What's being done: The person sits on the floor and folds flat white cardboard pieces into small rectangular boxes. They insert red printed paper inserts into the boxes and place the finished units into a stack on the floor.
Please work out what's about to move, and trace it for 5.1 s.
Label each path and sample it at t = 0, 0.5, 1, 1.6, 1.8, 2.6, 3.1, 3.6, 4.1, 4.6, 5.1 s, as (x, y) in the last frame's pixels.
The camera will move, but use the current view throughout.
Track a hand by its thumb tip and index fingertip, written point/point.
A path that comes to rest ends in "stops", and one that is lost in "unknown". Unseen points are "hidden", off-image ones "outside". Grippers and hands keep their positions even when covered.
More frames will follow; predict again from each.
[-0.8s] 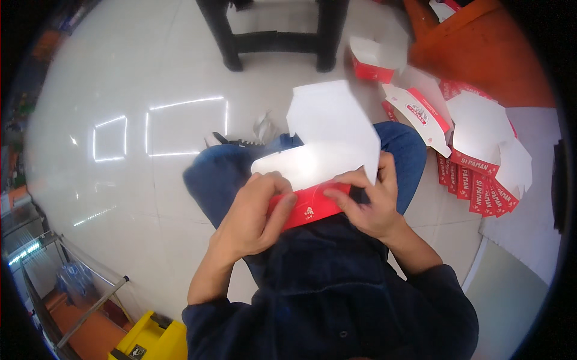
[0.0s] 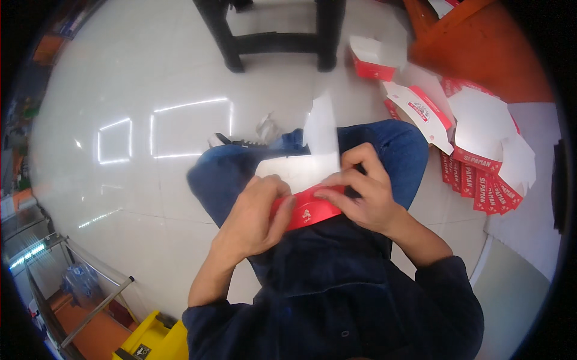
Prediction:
red and white cardboard box: (304, 177) (301, 154) (486, 116) (481, 111) stops
red and white cardboard box: hidden hidden hidden outside outside (227, 192) (231, 143) (257, 167) (262, 137) (271, 152) (284, 150)
left hand: (289, 199)/(285, 197) (308, 182)/(306, 170) (336, 12)/outside outside outside (233, 213)/(237, 210) (255, 189)/(262, 182) (221, 203)/(223, 189) (223, 172)/(222, 168) (258, 196)/(281, 170) (271, 186)/(280, 147)
right hand: (321, 198)/(328, 183) (324, 197)/(327, 164) (512, 168)/(521, 142) (376, 181)/(381, 174) (374, 179)/(379, 174) (333, 172)/(331, 150) (316, 182)/(325, 172) (315, 178)/(309, 161) (305, 180)/(305, 170) (310, 188)/(303, 177) (315, 187)/(312, 142)

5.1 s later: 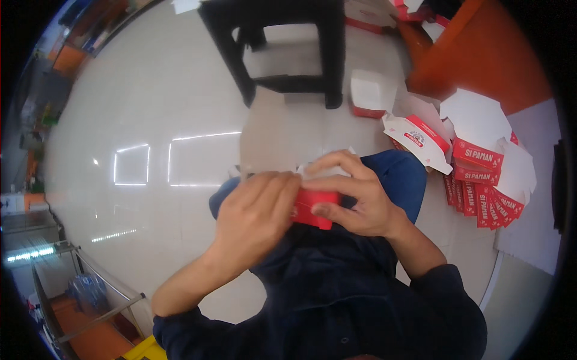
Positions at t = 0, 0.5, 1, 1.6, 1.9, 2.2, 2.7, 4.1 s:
red and white cardboard box: (293, 180) (340, 172) (340, 206) (340, 205) (339, 202) (341, 199) (316, 206) (498, 117)
left hand: (282, 209)/(289, 178) (277, 208)/(235, 163) (300, 262)/(298, 258) (317, 224)/(313, 213) (316, 226)/(313, 217) (323, 233)/(323, 226) (299, 218)/(295, 220) (284, 7)/outside
right hand: (318, 210)/(314, 173) (368, 217)/(365, 207) (341, 236)/(345, 233) (336, 228)/(334, 225) (339, 230)/(332, 213) (334, 226)/(328, 210) (334, 217)/(330, 191) (519, 158)/(523, 141)

